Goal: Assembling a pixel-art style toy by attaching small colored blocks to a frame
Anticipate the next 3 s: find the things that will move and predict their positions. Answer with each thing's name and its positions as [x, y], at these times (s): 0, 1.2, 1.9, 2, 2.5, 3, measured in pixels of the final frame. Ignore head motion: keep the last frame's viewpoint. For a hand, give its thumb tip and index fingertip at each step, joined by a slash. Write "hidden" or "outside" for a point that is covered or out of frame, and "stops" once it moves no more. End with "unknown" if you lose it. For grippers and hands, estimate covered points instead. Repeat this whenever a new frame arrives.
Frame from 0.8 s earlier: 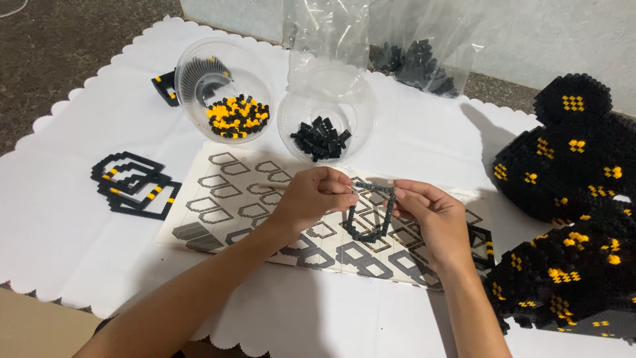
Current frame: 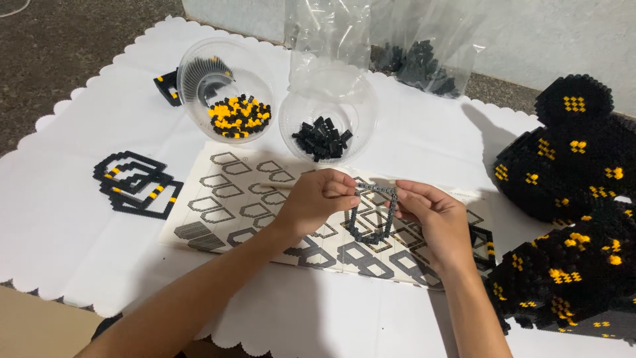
small cream-colored mallet tool: [281, 184] [358, 203] [365, 195] stops
left hand: [354, 201]/[352, 186] [345, 197]/[341, 208] [356, 191]/[356, 203] [348, 201]/[355, 206] [356, 192]/[355, 205] [357, 198]/[345, 213]
right hand: [400, 196]/[400, 184] [356, 250]/[369, 181] [351, 251]/[365, 184] [356, 247]/[369, 180] [355, 248]/[376, 173] [354, 246]/[375, 174]

